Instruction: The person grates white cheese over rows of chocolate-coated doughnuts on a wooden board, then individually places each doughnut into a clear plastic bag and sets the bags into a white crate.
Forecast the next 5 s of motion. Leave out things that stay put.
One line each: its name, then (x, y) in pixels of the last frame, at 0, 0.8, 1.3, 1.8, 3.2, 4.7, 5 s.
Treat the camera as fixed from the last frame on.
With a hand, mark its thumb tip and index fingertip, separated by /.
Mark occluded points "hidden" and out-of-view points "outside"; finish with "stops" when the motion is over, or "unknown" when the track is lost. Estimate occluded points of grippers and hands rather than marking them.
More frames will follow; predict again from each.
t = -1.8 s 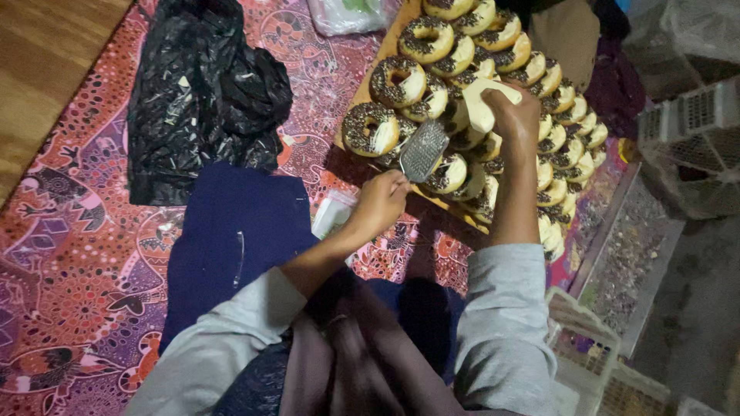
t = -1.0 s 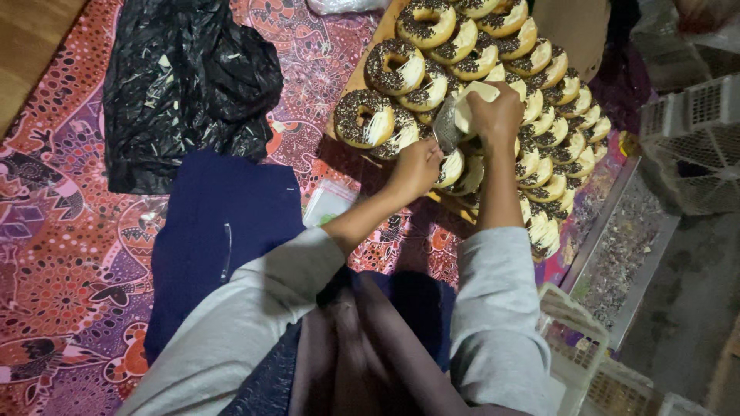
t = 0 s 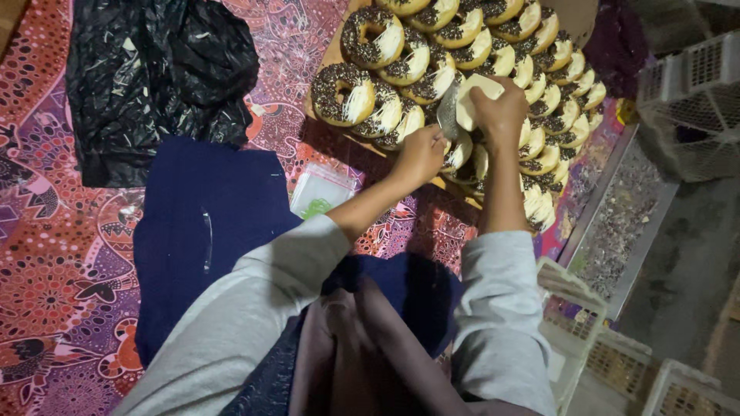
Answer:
small metal hand grater: (447, 112) (472, 123) (464, 125) (468, 147) (517, 146) (528, 165) (537, 177)
block of white cheese: (473, 97) (512, 109) (488, 109) (520, 119) (542, 150) (548, 144) (584, 153)
left hand: (444, 141)/(440, 143) (460, 150)/(456, 156) (457, 153)/(455, 157) (450, 177)/(450, 182) (507, 173)/(501, 176) (512, 191)/(507, 194) (513, 205)/(506, 209)
right hand: (477, 90)/(491, 82) (517, 103)/(520, 95) (494, 99)/(506, 92) (527, 109)/(529, 102) (551, 146)/(555, 138) (556, 135)/(566, 130) (594, 147)/(595, 140)

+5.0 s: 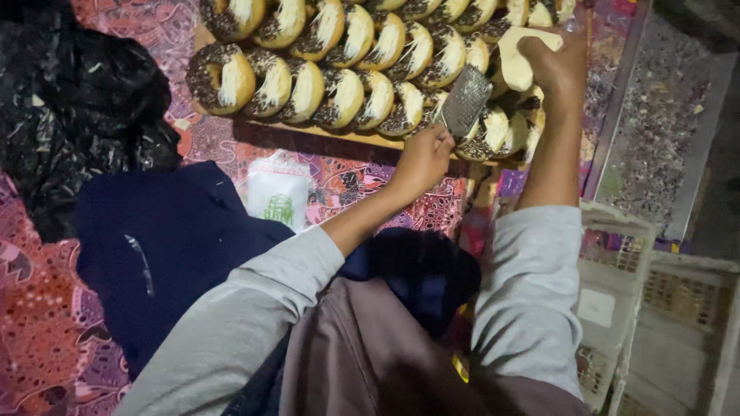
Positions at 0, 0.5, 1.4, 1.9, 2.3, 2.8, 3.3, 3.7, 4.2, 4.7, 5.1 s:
small metal hand grater: (466, 102) (489, 86) (506, 94) (500, 111) (514, 116) (523, 95) (512, 131) (455, 148) (467, 126) (526, 96) outside
block of white cheese: (519, 54) (515, 79) (540, 85) (523, 82) (563, 87) (544, 98) (541, 94) (565, 106) (581, 104) (558, 98) outside
left hand: (450, 142)/(447, 148) (482, 117)/(478, 119) (494, 125)/(493, 126) (486, 141)/(484, 137) (491, 149)/(487, 151) (512, 122)/(509, 122) (486, 158)/(485, 161) (427, 180)/(427, 190) (439, 163)/(438, 172) (506, 129)/(505, 124) (337, 62)/(343, 61)
right hand: (524, 44)/(528, 34) (519, 67)/(529, 55) (545, 79)/(551, 66) (529, 71)/(538, 65) (571, 79)/(576, 71) (550, 89)/(557, 82) (546, 84)/(550, 75) (598, 109)/(581, 99) (596, 104)/(595, 99) (557, 91)/(577, 85) outside

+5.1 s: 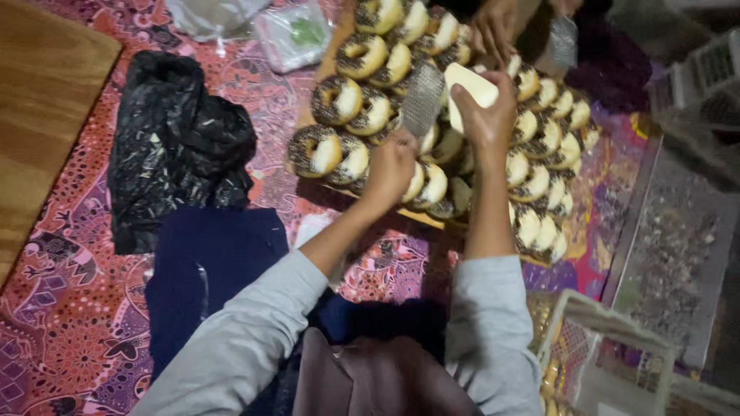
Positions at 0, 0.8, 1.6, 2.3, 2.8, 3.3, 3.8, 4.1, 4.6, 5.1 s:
small metal hand grater: (421, 102) (367, 72) (393, 78) (388, 103) (417, 97) (410, 120) (428, 106) (421, 119) (451, 110) (448, 114)
block of white cheese: (467, 91) (387, 55) (422, 62) (434, 59) (437, 84) (461, 78) (452, 95) (450, 92) (495, 95) (472, 102)
left hand: (411, 145)/(415, 144) (370, 102)/(371, 108) (390, 107)/(391, 111) (379, 137)/(383, 140) (417, 122)/(419, 128) (397, 155)/(403, 160) (429, 127)/(432, 132) (414, 145)/(416, 151) (442, 138)/(447, 137) (447, 138)/(448, 145)
right hand: (458, 91)/(483, 79) (381, 50)/(395, 33) (416, 58)/(432, 46) (432, 60)/(443, 44) (434, 78)/(451, 64) (457, 76)/(470, 67) (452, 91)/(466, 80) (450, 85)/(469, 71) (492, 88)/(505, 82) (472, 94)/(493, 78)

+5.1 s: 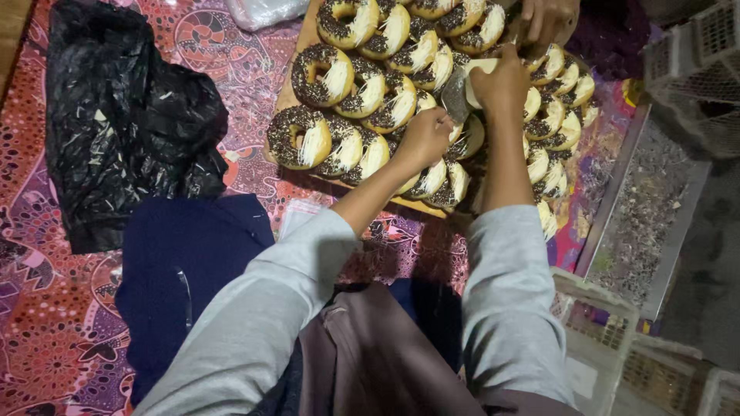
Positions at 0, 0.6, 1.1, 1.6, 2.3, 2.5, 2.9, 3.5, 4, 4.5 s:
small metal hand grater: (454, 95) (478, 100) (484, 100) (491, 116) (514, 107) (512, 131) (493, 101) (485, 120) (475, 142) (548, 110)
block of white cheese: (478, 77) (527, 80) (502, 85) (555, 89) (532, 91) (532, 91) (530, 89) (505, 84) (631, 118) (598, 124)
left hand: (452, 123)/(451, 130) (461, 133)/(465, 138) (475, 129)/(478, 135) (476, 148)/(473, 150) (506, 135)/(503, 144) (497, 157)/(497, 158) (482, 128)/(481, 130) (477, 147)/(470, 155) (451, 176)/(453, 184) (526, 142)/(526, 147)
right hand: (478, 70)/(502, 52) (527, 78)/(540, 71) (505, 76)/(523, 66) (557, 80)/(567, 74) (535, 83)/(554, 74) (538, 82)/(554, 74) (532, 83)/(545, 74) (506, 77)/(523, 66) (648, 125)/(634, 111) (597, 119)/(613, 111)

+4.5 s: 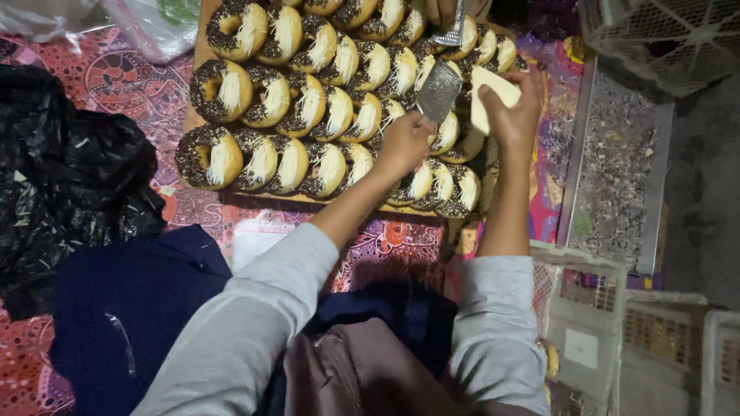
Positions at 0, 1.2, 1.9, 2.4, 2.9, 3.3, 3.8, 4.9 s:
small metal hand grater: (438, 92) (414, 124) (468, 104) (469, 92) (462, 127) (483, 104) (479, 109) (489, 114)
block of white cheese: (489, 95) (502, 79) (517, 105) (492, 91) (492, 86) (516, 94) (496, 92) (504, 106)
left hand: (427, 129)/(430, 133) (397, 168)/(404, 170) (455, 136)/(458, 138) (467, 124)/(467, 128) (451, 159)/(450, 158) (476, 131)/(474, 133) (478, 136)/(475, 139) (483, 142)/(482, 142)
right hand: (485, 90)/(500, 78) (512, 68)/(512, 61) (518, 103)/(534, 90) (489, 91)/(511, 72) (491, 81)/(509, 68) (511, 94)/(534, 81) (498, 90)/(522, 74) (504, 104)/(522, 96)

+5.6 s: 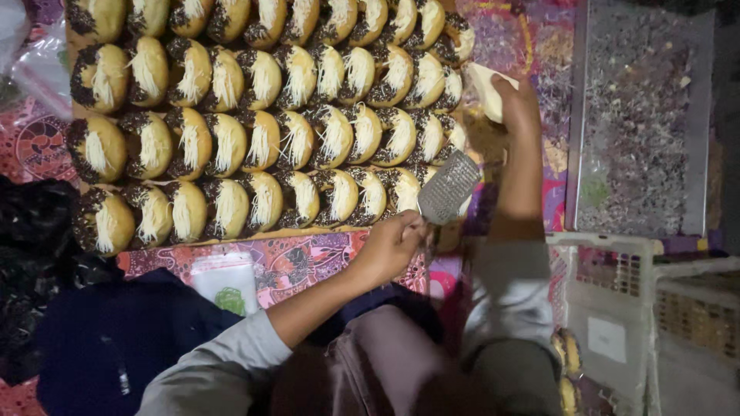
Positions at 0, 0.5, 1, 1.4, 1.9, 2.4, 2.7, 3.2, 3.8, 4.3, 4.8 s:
small metal hand grater: (449, 187) (413, 82) (391, 39) (388, 46) (401, 85) (415, 53) (417, 55) (423, 79) (441, 57) (439, 106) (475, 70)
block of white cheese: (489, 90) (501, 58) (409, 10) (400, 23) (442, 26) (437, 33) (433, 34) (483, 41) (462, 32) (463, 50) (507, 53)
left hand: (422, 228)/(424, 235) (391, 138)/(400, 144) (389, 87)/(395, 85) (389, 88)/(397, 82) (394, 132)/(400, 140) (421, 85)/(422, 84) (421, 97)/(424, 100) (414, 126)/(418, 126) (440, 92)/(444, 95) (429, 148)/(429, 155) (468, 106)/(470, 108)
right hand: (493, 80)/(497, 75) (500, 52)/(514, 42) (405, 8)/outside (399, 22)/(412, 6) (438, 13)/(447, 8) (434, 35)/(448, 19) (431, 35)/(447, 13) (483, 26)/(494, 24) (457, 34)/(474, 17) (458, 38)/(473, 30) (505, 43)/(517, 40)

